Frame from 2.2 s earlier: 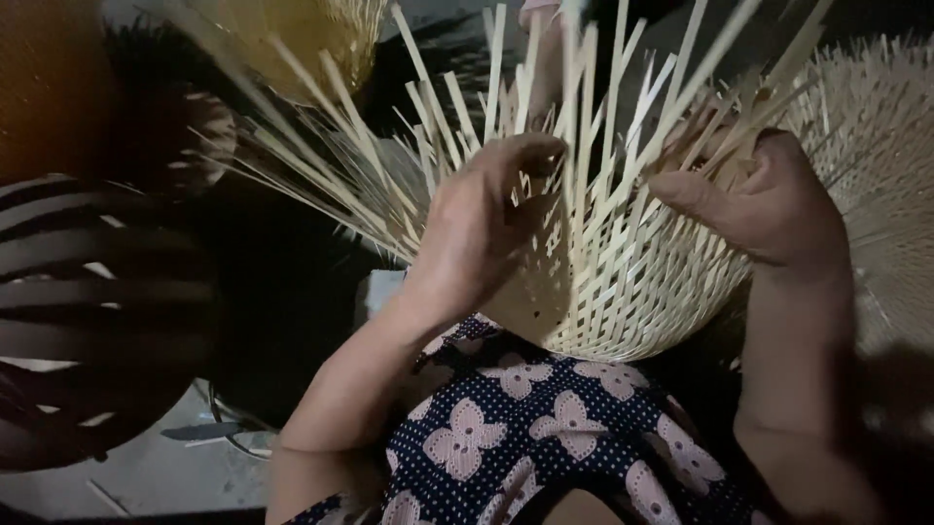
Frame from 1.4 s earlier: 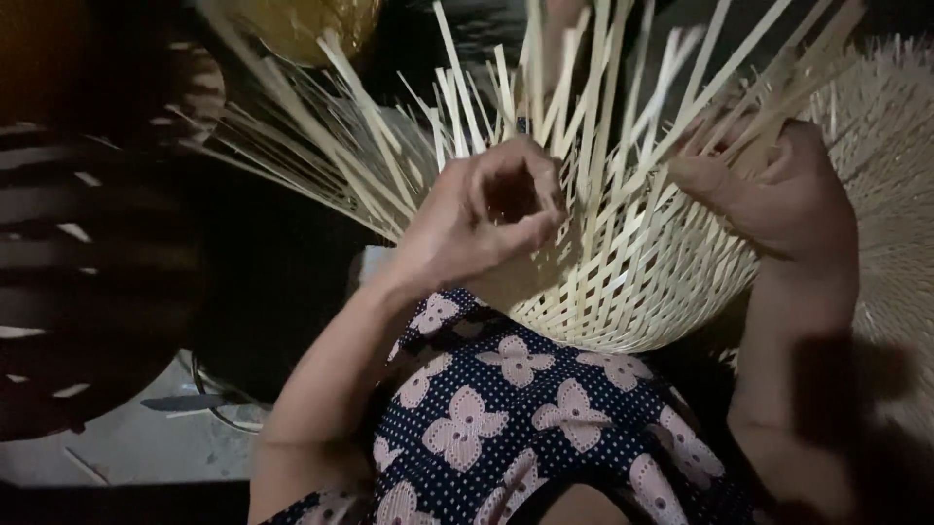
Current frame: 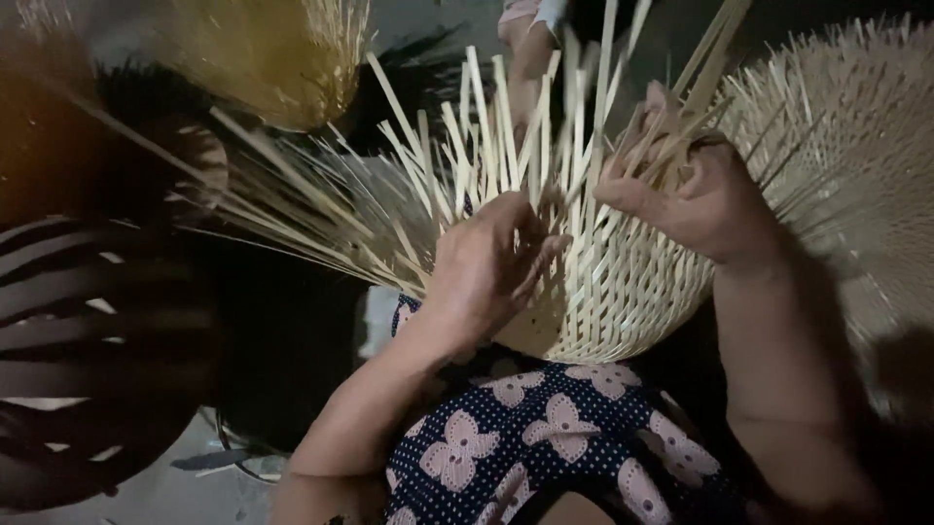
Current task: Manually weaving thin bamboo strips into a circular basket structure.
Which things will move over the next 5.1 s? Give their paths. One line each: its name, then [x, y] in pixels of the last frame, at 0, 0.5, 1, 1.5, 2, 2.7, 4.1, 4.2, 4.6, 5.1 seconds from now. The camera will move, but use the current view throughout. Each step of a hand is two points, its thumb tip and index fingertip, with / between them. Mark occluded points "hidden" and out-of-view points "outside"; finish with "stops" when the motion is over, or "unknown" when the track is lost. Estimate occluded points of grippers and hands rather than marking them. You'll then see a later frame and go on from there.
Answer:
partly woven bamboo basket: [569, 255] [573, 260] [580, 261] [578, 264] [574, 265] [581, 261] [589, 256] [589, 255] [577, 265] [581, 267]
left hand: [562, 232]/[549, 211] [592, 269]/[590, 262] [577, 232]/[570, 225] [575, 225]/[563, 231] [582, 235]/[571, 232] [581, 240]/[570, 224] [610, 276]/[605, 265] [612, 282]/[609, 272] [577, 228]/[571, 221] [569, 234]/[559, 216]
right hand: [610, 198]/[622, 147] [599, 200]/[628, 130] [597, 225]/[626, 199] [603, 195]/[621, 194] [599, 224]/[621, 203] [616, 175]/[633, 184] [585, 211]/[599, 154] [588, 210]/[602, 155] [593, 233]/[603, 214] [602, 223]/[613, 206]

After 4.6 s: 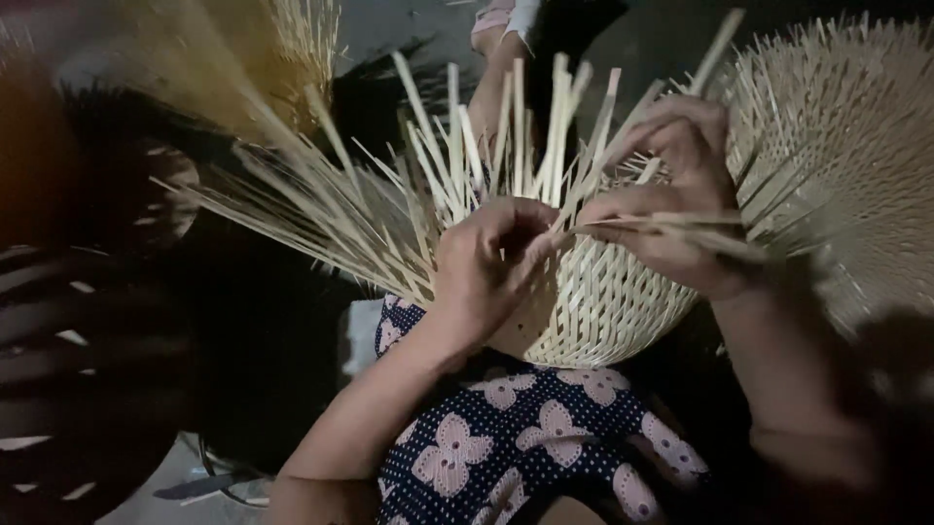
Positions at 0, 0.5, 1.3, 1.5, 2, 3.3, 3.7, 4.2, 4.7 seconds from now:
partly woven bamboo basket: [562, 270] [566, 271] [573, 271] [578, 263] [565, 266] [592, 267] [561, 256] [559, 268] [559, 264]
left hand: [560, 233]/[554, 227] [553, 239]/[543, 221] [573, 255]/[561, 255] [593, 275]/[578, 276] [562, 226]/[553, 229] [527, 256]/[519, 216] [523, 232]/[528, 188] [543, 240]/[522, 201] [542, 241]/[550, 209]
right hand: [576, 238]/[585, 219] [585, 227]/[594, 210] [594, 204]/[608, 175] [582, 195]/[605, 156] [586, 227]/[597, 207] [678, 162]/[678, 142] [649, 161]/[658, 89] [610, 192]/[623, 95] [600, 192]/[628, 100]

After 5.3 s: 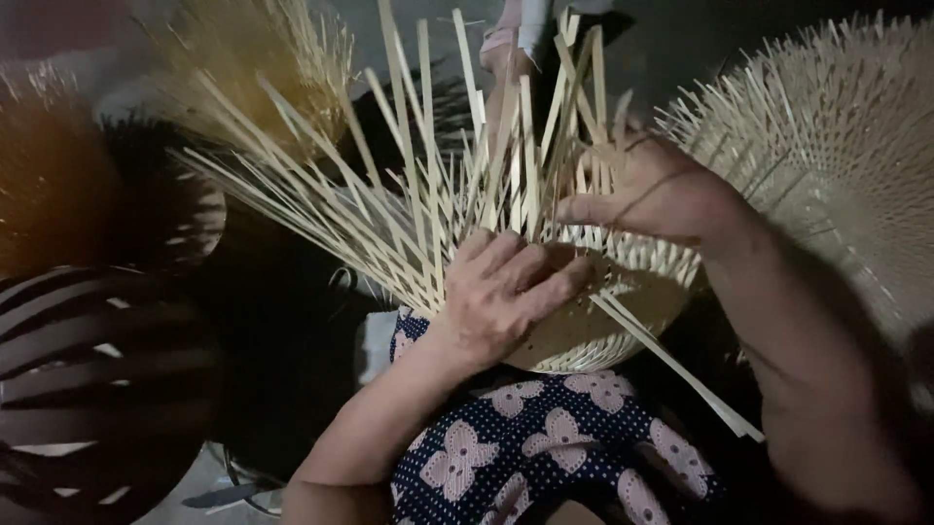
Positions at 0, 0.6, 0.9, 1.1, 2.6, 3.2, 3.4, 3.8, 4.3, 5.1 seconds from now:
partly woven bamboo basket: [562, 265] [553, 272] [552, 273] [562, 265] [552, 269] [545, 266] [547, 268] [539, 271] [538, 269] [552, 271]
left hand: [578, 273]/[576, 269] [541, 264]/[538, 248] [539, 250]/[538, 248] [574, 272]/[551, 273] [560, 259]/[543, 240] [500, 241]/[491, 188] [525, 246]/[517, 219] [518, 255]/[498, 239] [507, 246]/[489, 185] [517, 263]/[513, 201]
right hand: [564, 211]/[570, 129] [584, 194]/[604, 157] [582, 197]/[600, 170] [576, 194]/[587, 169] [572, 203]/[593, 192] [612, 198]/[638, 128] [610, 194]/[633, 149] [593, 204]/[624, 128] [577, 203]/[596, 153] [594, 207]/[616, 138]

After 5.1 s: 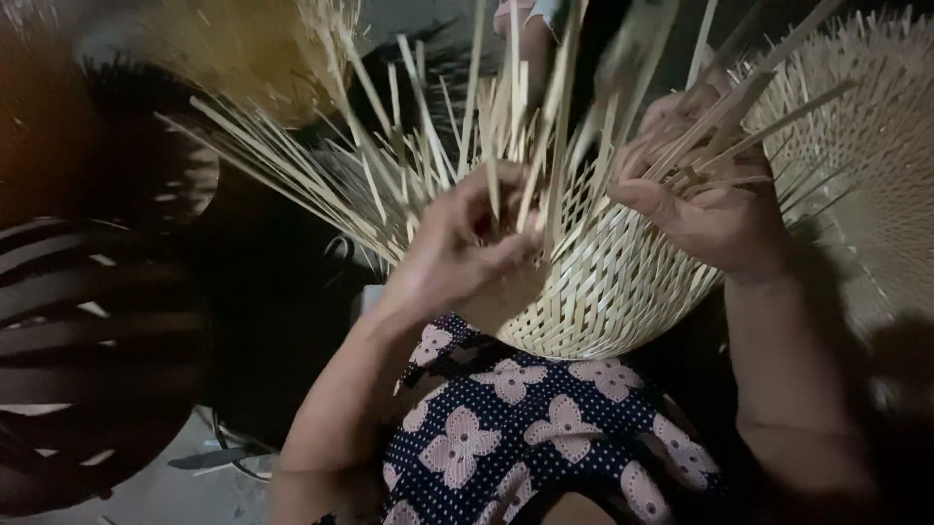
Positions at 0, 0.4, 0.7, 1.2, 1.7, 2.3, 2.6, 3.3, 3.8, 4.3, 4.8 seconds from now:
partly woven bamboo basket: [569, 255] [572, 251] [576, 252] [581, 252] [588, 249] [595, 248] [595, 247] [589, 253] [584, 253] stops
left hand: [532, 244]/[532, 177] [555, 239]/[543, 235] [570, 235]/[550, 236] [581, 221]/[567, 215] [588, 253]/[597, 239] [593, 234]/[628, 206] [596, 254]/[618, 219] [588, 219]/[567, 216] [585, 249]/[587, 242] [612, 264]/[604, 260] [622, 288]/[621, 260]
right hand: [623, 190]/[656, 116] [616, 179]/[640, 136] [629, 188]/[663, 101] [633, 187]/[679, 95] [621, 173]/[641, 135] [636, 128]/[631, 132] [629, 152]/[622, 137] [612, 199]/[624, 188] [608, 177]/[617, 135] [596, 202]/[609, 172] [595, 215]/[621, 188]

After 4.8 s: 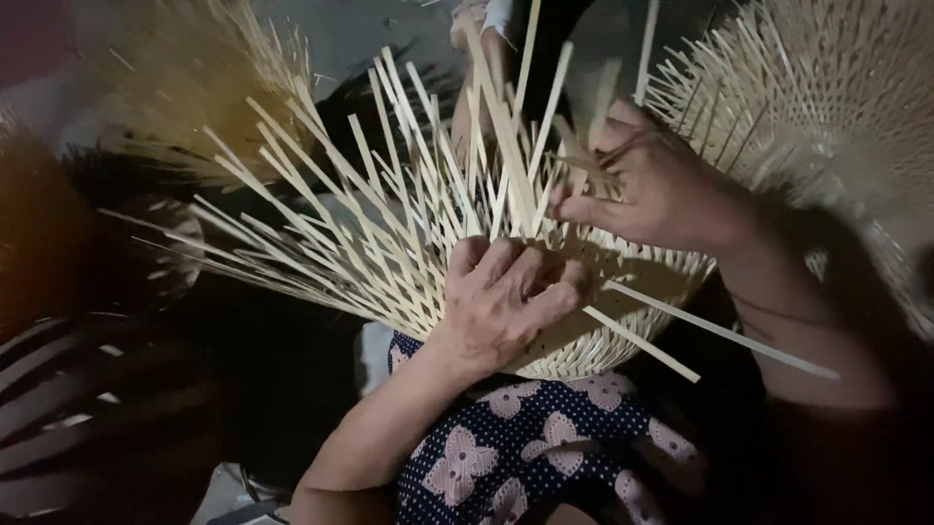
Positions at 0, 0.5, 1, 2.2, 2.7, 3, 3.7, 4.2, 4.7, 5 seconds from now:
partly woven bamboo basket: [547, 262] [547, 270] [525, 269] [512, 275] [516, 276] [520, 277] [540, 267] stops
left hand: [591, 296]/[580, 271] [554, 247]/[538, 237] [474, 272]/[462, 227] [496, 260]/[480, 202] [495, 263]/[484, 212] [504, 286]/[502, 245] [550, 293]/[538, 265] [543, 270]/[541, 270] [553, 264]/[550, 255] [544, 255]/[545, 241]
right hand: [559, 222]/[581, 191] [576, 234]/[576, 212] [561, 192]/[576, 160] [559, 188]/[575, 171] [564, 180]/[581, 179] [561, 189]/[578, 179] [577, 180]/[581, 165] [572, 202]/[577, 167] [563, 184]/[576, 160] [578, 183]/[583, 139]

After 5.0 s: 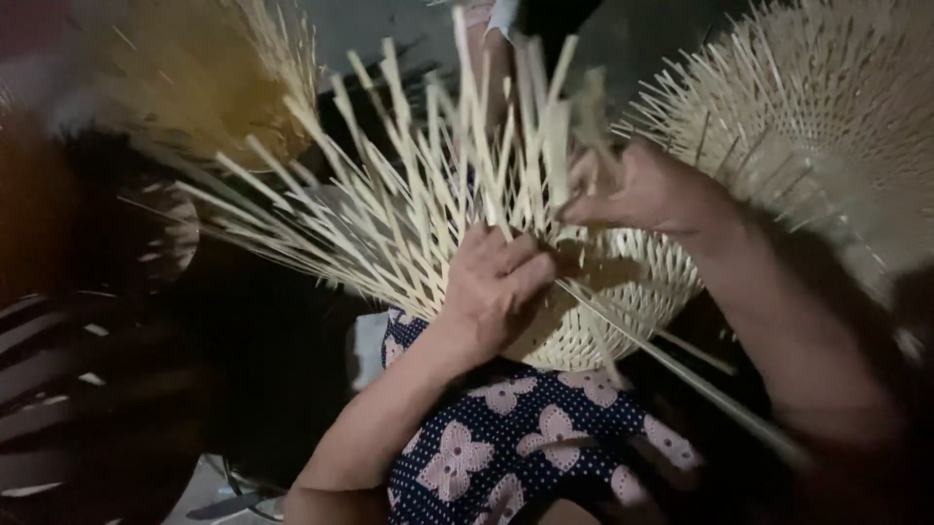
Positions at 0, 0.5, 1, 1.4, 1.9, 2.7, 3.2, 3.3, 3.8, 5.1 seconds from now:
left hand: [549, 251]/[553, 237] [549, 254]/[545, 245] [550, 267]/[533, 240] [553, 266]/[535, 269] [543, 276]/[539, 265] [545, 257]/[540, 253] [543, 265]/[531, 266] [541, 268]/[537, 272] [539, 277]/[529, 259] [548, 289]/[539, 278]
right hand: [584, 182]/[590, 139] [582, 227]/[590, 190] [593, 226]/[601, 150] [565, 273]/[553, 214] [562, 272]/[556, 222] [572, 268]/[568, 244] [583, 185]/[606, 148] [579, 189]/[601, 151] [573, 189]/[592, 137] [573, 212]/[595, 188]

